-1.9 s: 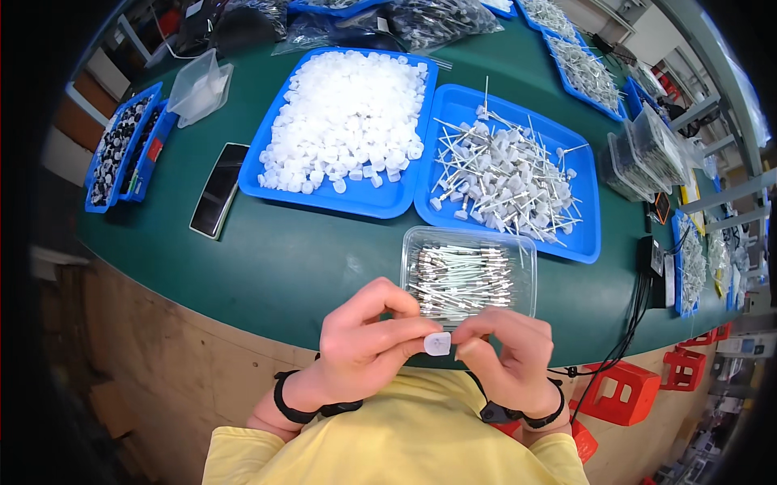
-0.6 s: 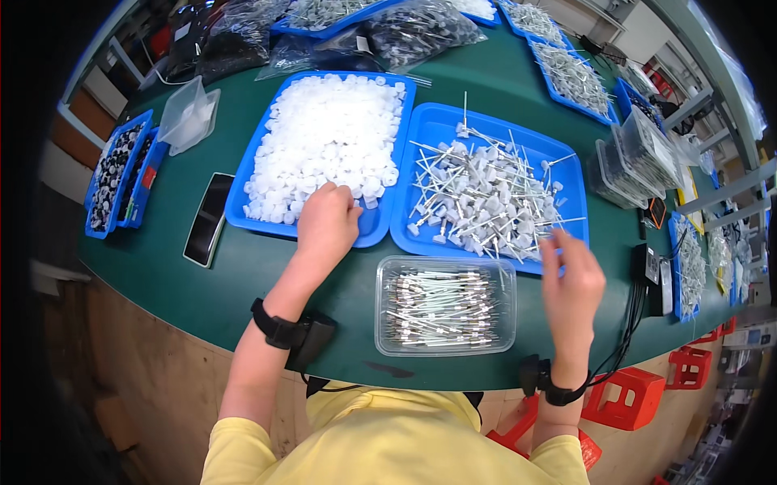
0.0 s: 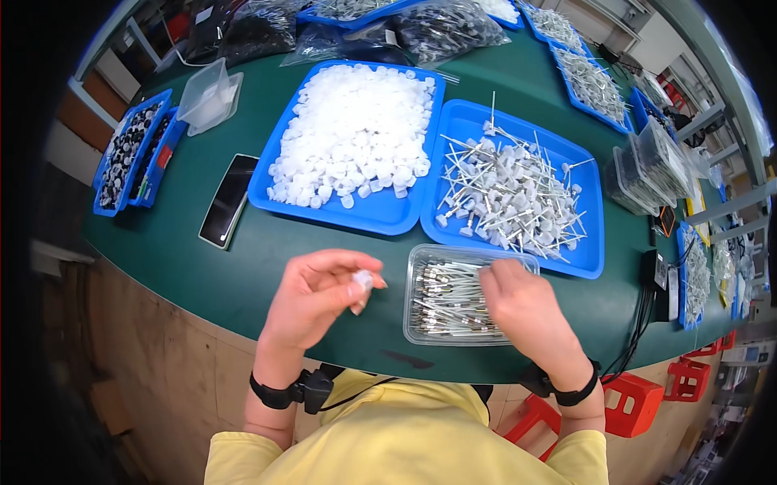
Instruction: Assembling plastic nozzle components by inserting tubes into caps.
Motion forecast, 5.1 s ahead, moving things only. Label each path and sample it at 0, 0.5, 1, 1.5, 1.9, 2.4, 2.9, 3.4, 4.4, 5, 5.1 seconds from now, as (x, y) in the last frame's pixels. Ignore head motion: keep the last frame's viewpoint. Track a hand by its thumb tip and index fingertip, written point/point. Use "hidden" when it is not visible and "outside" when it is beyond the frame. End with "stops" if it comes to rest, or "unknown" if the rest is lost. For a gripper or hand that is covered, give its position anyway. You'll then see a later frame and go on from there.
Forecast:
white plastic cap: (362, 281) (428, 337) (431, 348) (432, 359) (431, 356) (429, 359) (423, 358) (421, 359) (420, 357) (423, 347) (423, 347)
thin tube with metal tip: hidden (510, 332) (515, 360) (510, 378) (501, 398) (492, 400) (481, 411) (478, 410) (471, 415) stops
left hand: (362, 283)/(373, 253) (421, 347)/(440, 316) (419, 362)/(442, 329) (424, 373)/(442, 342) (422, 373)/(441, 341) (419, 375)/(440, 344) (415, 373)/(432, 340) (412, 375)/(428, 339) (406, 370)/(429, 336) (411, 361)/(429, 325) (411, 360)/(429, 325)
right hand: (496, 294)/(495, 285) (496, 334)/(507, 319) (496, 365)/(487, 349) (478, 378)/(478, 364) (463, 388)/(474, 374) (459, 385)/(473, 376) (460, 383)/(473, 376) (456, 379)/(469, 374) (451, 382)/(460, 372) (452, 378)/(462, 364) (452, 377)/(461, 363)

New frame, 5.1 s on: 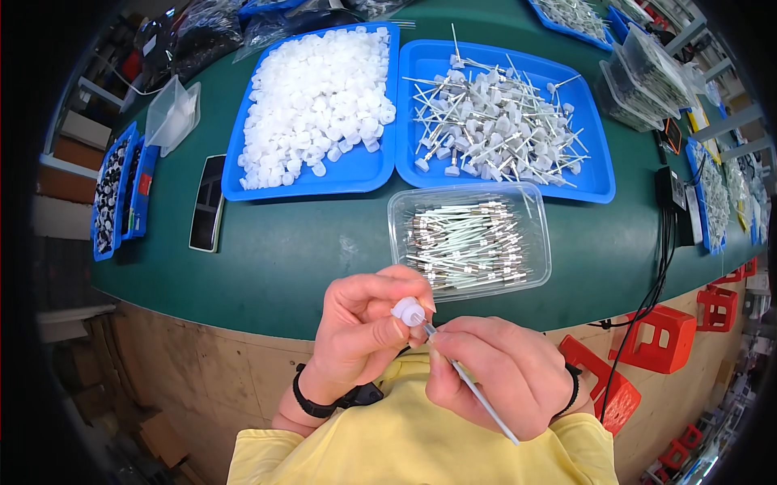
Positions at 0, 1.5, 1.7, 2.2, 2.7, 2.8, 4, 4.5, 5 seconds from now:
white plastic cap: (409, 312) (410, 324) (417, 325) (424, 323) (438, 347) (440, 350) (431, 310) (474, 317) hidden
thin tube with metal tip: (471, 383) (468, 389) (475, 383) (453, 328) (458, 353) (458, 354) hidden hidden hidden
left hand: (398, 329)/(411, 284) (401, 346)/(418, 299) (419, 345)/(427, 304) (420, 337)/(427, 297) (437, 362)/(441, 333) (439, 360)/(445, 331) (410, 315)/(413, 298) (425, 303)/(436, 284) (325, 164)/(331, 158)
right hand: (449, 343)/(453, 326) (450, 345)/(451, 334) (446, 341)/(447, 324) (458, 335)/(467, 317) (460, 351)/(469, 341) (461, 353)/(467, 343) (436, 316)/(441, 303) (484, 303)/(476, 304) (559, 169)/(565, 157)

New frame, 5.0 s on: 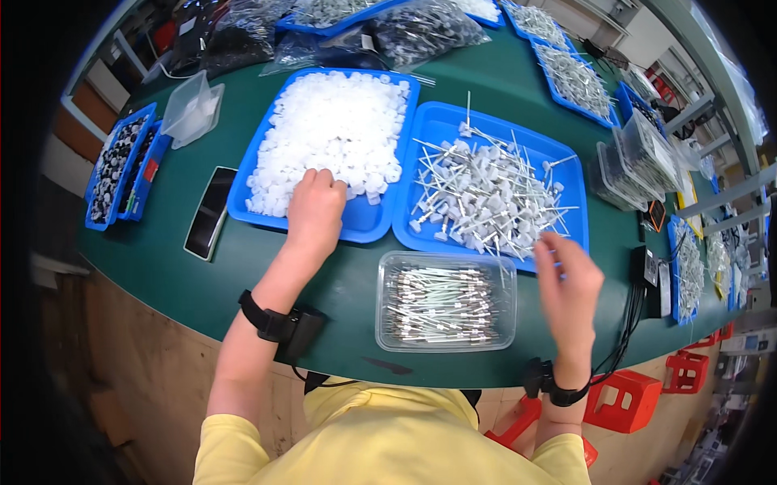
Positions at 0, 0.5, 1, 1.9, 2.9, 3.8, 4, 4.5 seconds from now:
white plastic cap: hidden hidden (336, 275) (408, 350) (403, 364) (397, 369) (395, 368) (394, 363)
thin tube with metal tip: hidden hidden hidden (494, 363) (478, 380) (455, 417) (450, 416) (448, 416)
left hand: (328, 203)/(335, 199) (331, 202)/(337, 190) (325, 274)/(347, 261) (395, 351)/(425, 332) (389, 368)/(420, 347) (379, 375)/(410, 352) (378, 373)/(408, 352) (375, 370)/(404, 342)
right hand: (538, 249)/(545, 238) (470, 293)/(466, 288) (481, 287)/(485, 282) (468, 366)/(460, 349) (450, 381)/(439, 367) (423, 398)/(433, 387) (427, 393)/(434, 387) (425, 387)/(433, 380)

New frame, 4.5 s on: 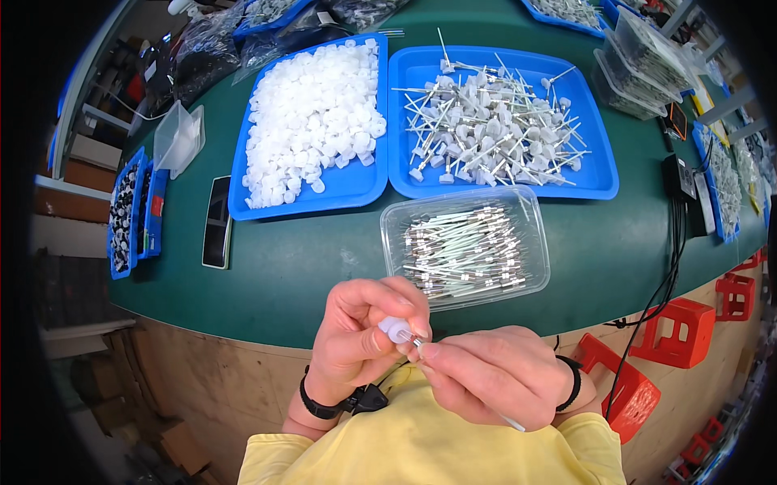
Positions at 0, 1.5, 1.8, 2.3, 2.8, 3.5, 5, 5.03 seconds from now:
white plastic cap: (395, 330) (396, 340) (396, 332) (410, 348) (415, 337) (425, 321) hidden hidden
thin tube with metal tip: (467, 384) (454, 398) (461, 365) (443, 358) (444, 344) hidden hidden hidden
left hand: (375, 341)/(403, 303) (384, 355)/(402, 314) (398, 346)/(403, 306) (411, 364)/(412, 328) (420, 358)/(422, 326) (403, 327)/(404, 306) (317, 232)/(332, 219) (322, 237)/(339, 223)
right hand: (440, 351)/(440, 343) (426, 357)/(419, 347) (436, 347)/(435, 314) (447, 358)/(457, 345) (441, 353)/(450, 339) (429, 335)/(439, 313) (452, 239)/(452, 229) (455, 236)/(455, 224)

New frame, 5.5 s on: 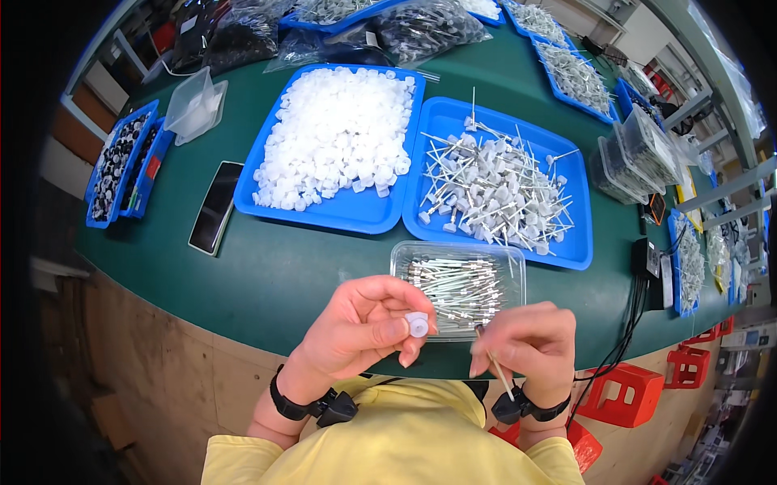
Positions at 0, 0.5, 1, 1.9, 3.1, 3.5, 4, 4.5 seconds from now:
white plastic cap: (416, 324) (423, 355) (419, 356) (417, 345) (411, 342) (396, 339) (392, 346) (394, 352)
thin tube with metal tip: (495, 363) (493, 380) (494, 388) (475, 397) (469, 399) (483, 385) (477, 396) (478, 405)
left hand: (398, 325)/(423, 303) (408, 357)/(440, 330) (404, 360)/(433, 334) (400, 351)/(423, 327) (393, 341)/(417, 315) (417, 355)/(433, 338) (423, 363)/(429, 358) (424, 370)/(429, 366)
right hand: (498, 346)/(481, 332) (457, 392)/(446, 372) (451, 379)/(448, 365) (441, 369)/(445, 355) (441, 371)/(443, 357) (447, 366)/(454, 350) (439, 376)/(448, 359) (437, 384)/(446, 370)

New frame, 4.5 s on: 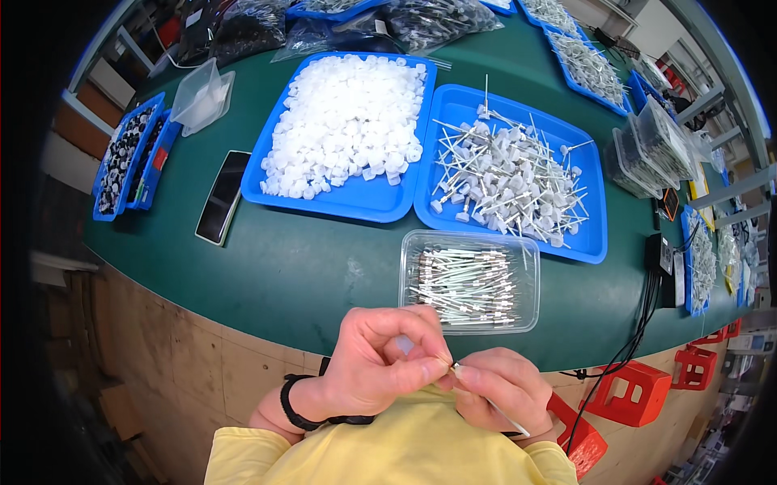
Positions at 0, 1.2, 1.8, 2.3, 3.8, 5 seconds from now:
white plastic cap: (404, 344) (415, 299) (418, 339) (413, 339) (409, 329) (422, 368)
thin tube with metal tip: (490, 401) (496, 368) (479, 388) (473, 392) (467, 389) (446, 379)
left hand: (435, 364)/(441, 359) (410, 302)/(432, 280) (407, 343)/(432, 320) (401, 348)/(429, 321) (397, 340)/(422, 309) (420, 383)/(435, 352)
right hand: (448, 379)/(459, 364) (457, 352)/(466, 334) (448, 366)/(451, 353) (436, 366)/(447, 350) (435, 359)/(442, 339) (445, 388)/(456, 374)

